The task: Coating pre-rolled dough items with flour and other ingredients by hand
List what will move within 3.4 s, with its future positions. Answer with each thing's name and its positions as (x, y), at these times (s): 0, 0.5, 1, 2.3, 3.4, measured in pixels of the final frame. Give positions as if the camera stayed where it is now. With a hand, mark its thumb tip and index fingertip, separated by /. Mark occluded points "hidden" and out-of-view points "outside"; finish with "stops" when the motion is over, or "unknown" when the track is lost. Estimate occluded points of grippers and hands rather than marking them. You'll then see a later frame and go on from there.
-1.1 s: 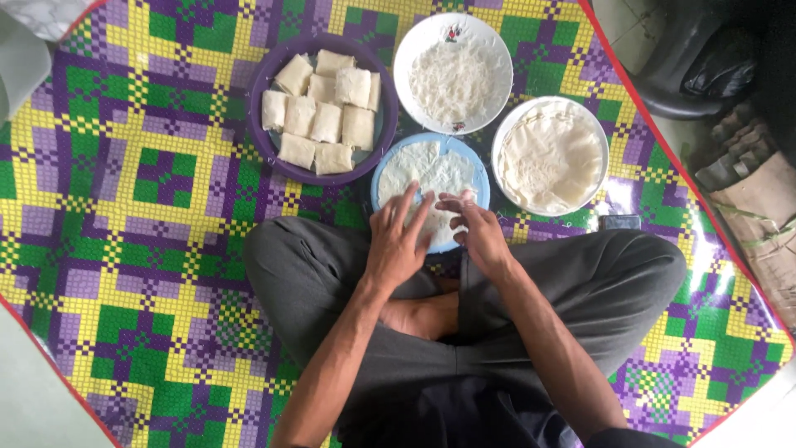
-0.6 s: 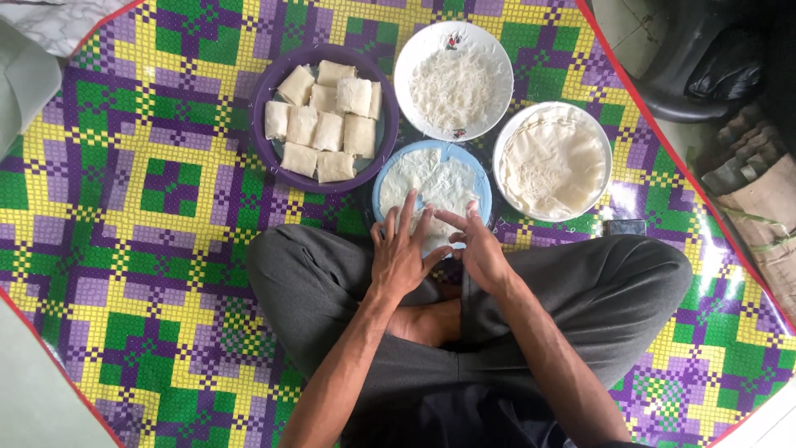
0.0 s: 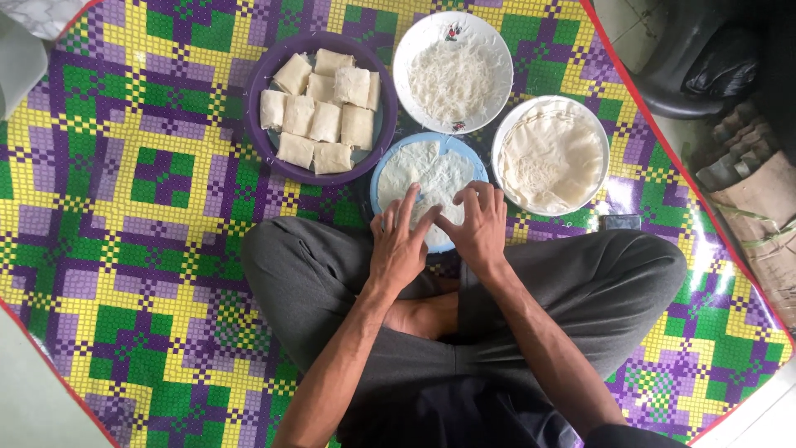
left hand: (419, 235)/(438, 206) (424, 236)/(428, 210) (427, 236)/(427, 211) (439, 236)/(430, 194) (426, 223)/(426, 204)
right hand: (440, 209)/(460, 205) (449, 219)/(441, 206) (448, 220)/(442, 215) (442, 221)/(430, 214) (444, 213)/(445, 211)

